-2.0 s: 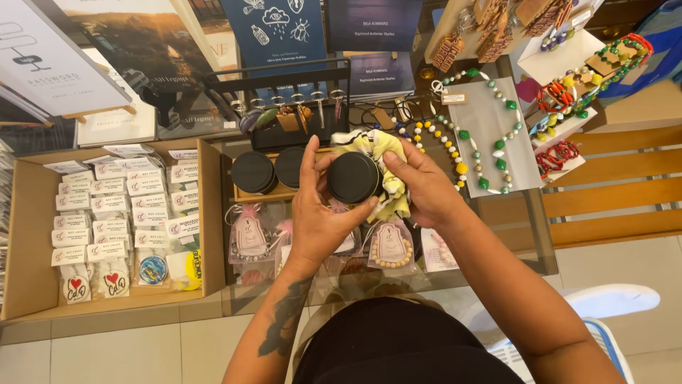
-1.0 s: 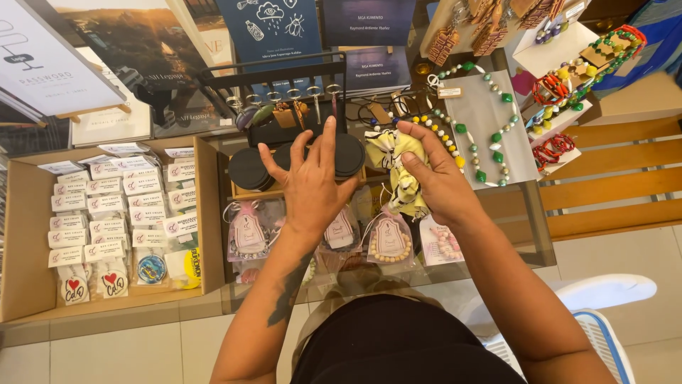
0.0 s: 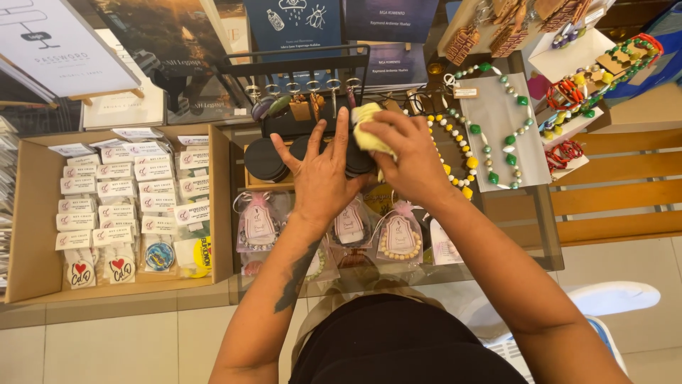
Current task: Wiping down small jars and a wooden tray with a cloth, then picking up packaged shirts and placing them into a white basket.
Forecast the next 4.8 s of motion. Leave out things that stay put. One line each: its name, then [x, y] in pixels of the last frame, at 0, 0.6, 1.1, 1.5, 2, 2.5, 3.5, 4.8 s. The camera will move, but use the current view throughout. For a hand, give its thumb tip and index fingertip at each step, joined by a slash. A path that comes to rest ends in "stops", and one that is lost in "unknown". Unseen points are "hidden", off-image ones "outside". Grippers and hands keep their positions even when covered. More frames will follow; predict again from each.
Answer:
small jar with black lid: [356, 154] [384, 152] [498, 207] [504, 220] [503, 221] [507, 219] [492, 213] [492, 213]
small jar with black lid: [304, 151] [304, 151] [304, 151] [304, 151] [304, 151] [304, 151] [325, 164] [558, 246]
yellow patterned cloth: [372, 130] [430, 173] [553, 226] [554, 236] [548, 236] [559, 223] [342, 158] [603, 259]
left hand: [372, 174]/[338, 108] [393, 180]/[376, 104] [506, 233]/[524, 163] [509, 243]/[536, 181] [504, 244]/[530, 183] [507, 247]/[527, 179] [331, 178]/[317, 134] [556, 266]/[594, 211]
right hand: [376, 155]/[364, 128] [418, 163]/[415, 146] [532, 216]/[533, 202] [537, 227]/[537, 215] [531, 226]/[531, 215] [545, 213]/[545, 197] [335, 178]/[329, 145] [582, 245]/[580, 235]

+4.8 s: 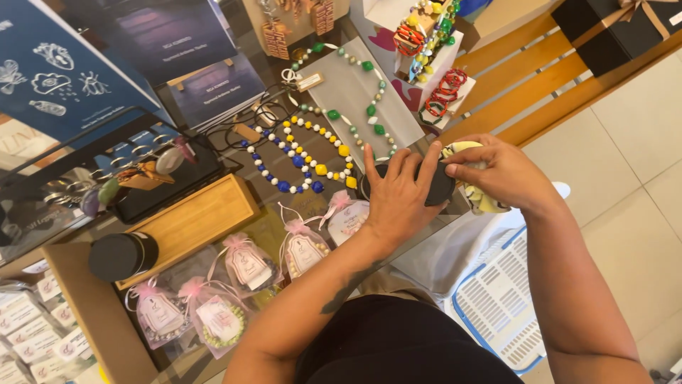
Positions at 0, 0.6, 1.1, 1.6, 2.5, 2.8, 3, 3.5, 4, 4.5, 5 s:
small jar with black lid: [435, 183] [426, 181] [404, 175] stops
small jar with black lid: [119, 257] [119, 257] [119, 257] [112, 262] [210, 228] [338, 195] [371, 188] [371, 190] [376, 184] [396, 212] [404, 232]
yellow patterned cloth: [471, 176] [459, 177] [416, 148] [197, 235] [216, 219] [380, 161] [411, 165] [413, 159] [399, 153] [460, 256] [466, 260]
left hand: [441, 203]/[434, 143] [427, 203]/[430, 142] [369, 193]/[336, 140] [140, 261]/[37, 279] [223, 238]/[166, 216] [347, 218]/[310, 173] [380, 214]/[352, 164] [385, 222]/[353, 162] [375, 215]/[354, 166] [393, 240]/[378, 188] [398, 252]/[393, 212]
right hand: [449, 173]/[446, 164] [436, 173]/[434, 164] [402, 140]/[403, 96] [185, 226]/[181, 211] [216, 232]/[196, 204] [377, 138]/[373, 121] [415, 142]/[408, 128] [417, 135]/[410, 121] [407, 130]/[404, 96] [438, 244]/[421, 216] [444, 248]/[424, 232]

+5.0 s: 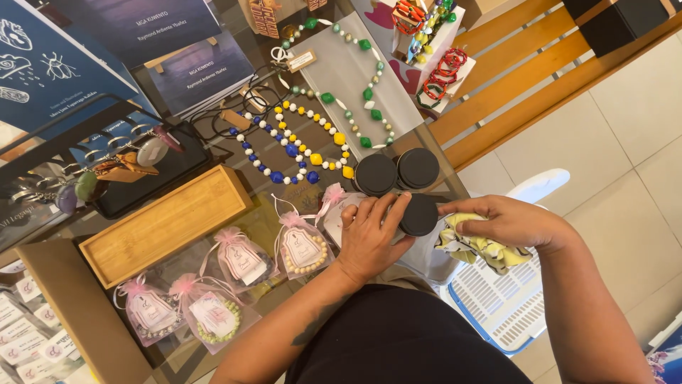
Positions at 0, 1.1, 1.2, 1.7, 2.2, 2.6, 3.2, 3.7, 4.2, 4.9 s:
small jar with black lid: [417, 214] [353, 228] stops
rectangular wooden tray: [166, 225] [166, 225] [166, 225] [160, 222] [162, 229] [170, 238] [185, 235] [194, 239] [217, 250] [241, 264]
yellow patterned cloth: [480, 241] [326, 215] [297, 212] [235, 192] [233, 178] [206, 180] [169, 259] [198, 292] [238, 230] [262, 236]
left hand: [410, 234]/[406, 193] [283, 225]/[247, 202] [225, 227]/[179, 213] [91, 252]/[83, 255] [90, 277]/[78, 262] [104, 290]/[103, 276] [117, 287]/[111, 270] [117, 297]/[117, 272] [148, 305]/[141, 273] [170, 321]/[169, 288]
right hand: [457, 230]/[435, 214] [319, 217]/[305, 189] [287, 212]/[277, 188] [214, 181]/[218, 172] [217, 171]/[215, 157] [217, 196]/[195, 172] [201, 262]/[149, 249] [232, 281]/[170, 290] [265, 238]/[221, 222] [291, 253]/[255, 229]

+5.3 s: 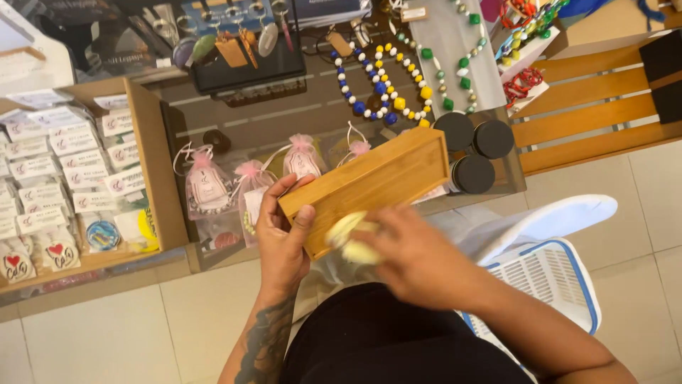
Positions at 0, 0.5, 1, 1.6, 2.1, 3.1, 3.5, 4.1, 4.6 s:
rectangular wooden tray: [364, 192] [397, 231] [364, 228] [352, 201] [346, 197] [335, 194] [344, 205] [354, 201] [357, 200]
yellow patterned cloth: [354, 239] [354, 239] [432, 180] [363, 262] [378, 228] [394, 169] [428, 180] [339, 208] [321, 235]
left hand: [309, 206]/[294, 177] [358, 266]/[327, 189] [313, 255]/[284, 187] [285, 217]/[273, 179] [272, 206]/[270, 179] [264, 208]/[262, 179] [264, 205]/[277, 183] [267, 198]/[286, 200] [269, 195]/[288, 198]
right hand: [377, 267]/[354, 238] [381, 274]/[348, 247] [444, 226]/[412, 196] [392, 289]/[361, 273] [399, 247]/[370, 219] [399, 210]/[383, 172] [425, 171]/[422, 142] [356, 239]/[324, 209] [346, 274]/[310, 262]

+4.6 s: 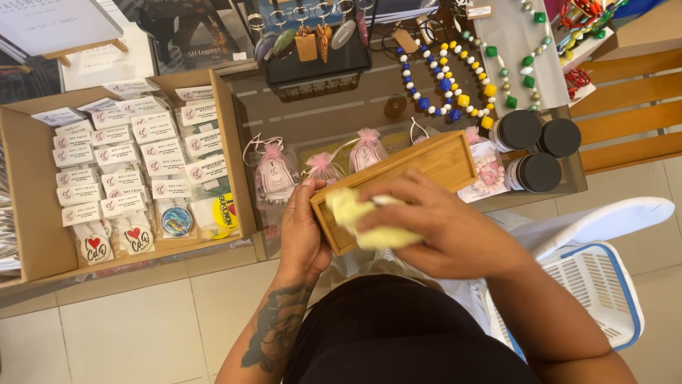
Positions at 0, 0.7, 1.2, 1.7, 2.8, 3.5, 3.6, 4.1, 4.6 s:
rectangular wooden tray: [393, 191] [386, 187] [388, 174] [380, 151] [336, 77] [332, 82] [332, 82] [333, 88] [332, 91]
yellow patterned cloth: [370, 220] [370, 213] [486, 155] [359, 210] [441, 91] [421, 90] [421, 90] [420, 92] [420, 96]
left hand: [306, 183]/[323, 186] [296, 183]/[315, 184] [272, 180]/[323, 170] [315, 185]/[324, 163] [266, 68]/[263, 64] [268, 83]/[268, 86] [269, 85]/[268, 88] [271, 89]/[265, 95] [274, 92]/[264, 93]
right hand: [393, 260]/[361, 245] [396, 247]/[359, 220] [491, 142]/[484, 117] [371, 238]/[351, 234] [424, 70]/[421, 60] [406, 69]/[405, 61] [405, 70]/[404, 61] [405, 73]/[404, 67] [403, 75]/[405, 66]

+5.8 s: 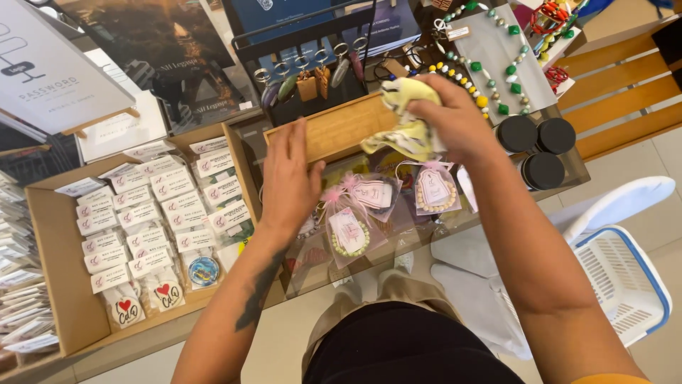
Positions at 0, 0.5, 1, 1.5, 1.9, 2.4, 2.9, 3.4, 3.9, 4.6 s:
small jar with black lid: [542, 171] [542, 171] [542, 171] [554, 180] [562, 187] [568, 181] [487, 158] [313, 135] [286, 138] [286, 138]
yellow patterned cloth: [406, 119] [453, 227] [412, 228] [563, 206] [608, 211] [587, 181] [543, 162] [408, 177] [392, 158] [386, 156]
left hand: [319, 168]/[299, 121] [351, 173]/[354, 167] [355, 241]/[356, 203] [481, 196]/[492, 161] [553, 214]/[564, 161] [569, 212]/[571, 150] [500, 182]/[466, 119] [334, 151]/[294, 114] [305, 157]/[267, 118] [305, 157]/[277, 109]
right hand: [411, 107]/[403, 91] [459, 210]/[434, 198] [410, 230]/[392, 206] [580, 198]/[564, 172] [618, 203]/[616, 184] [580, 205]/[581, 175] [538, 171]/[528, 140] [416, 161]/[387, 145] [397, 141]/[372, 126] [389, 141]/[371, 128]

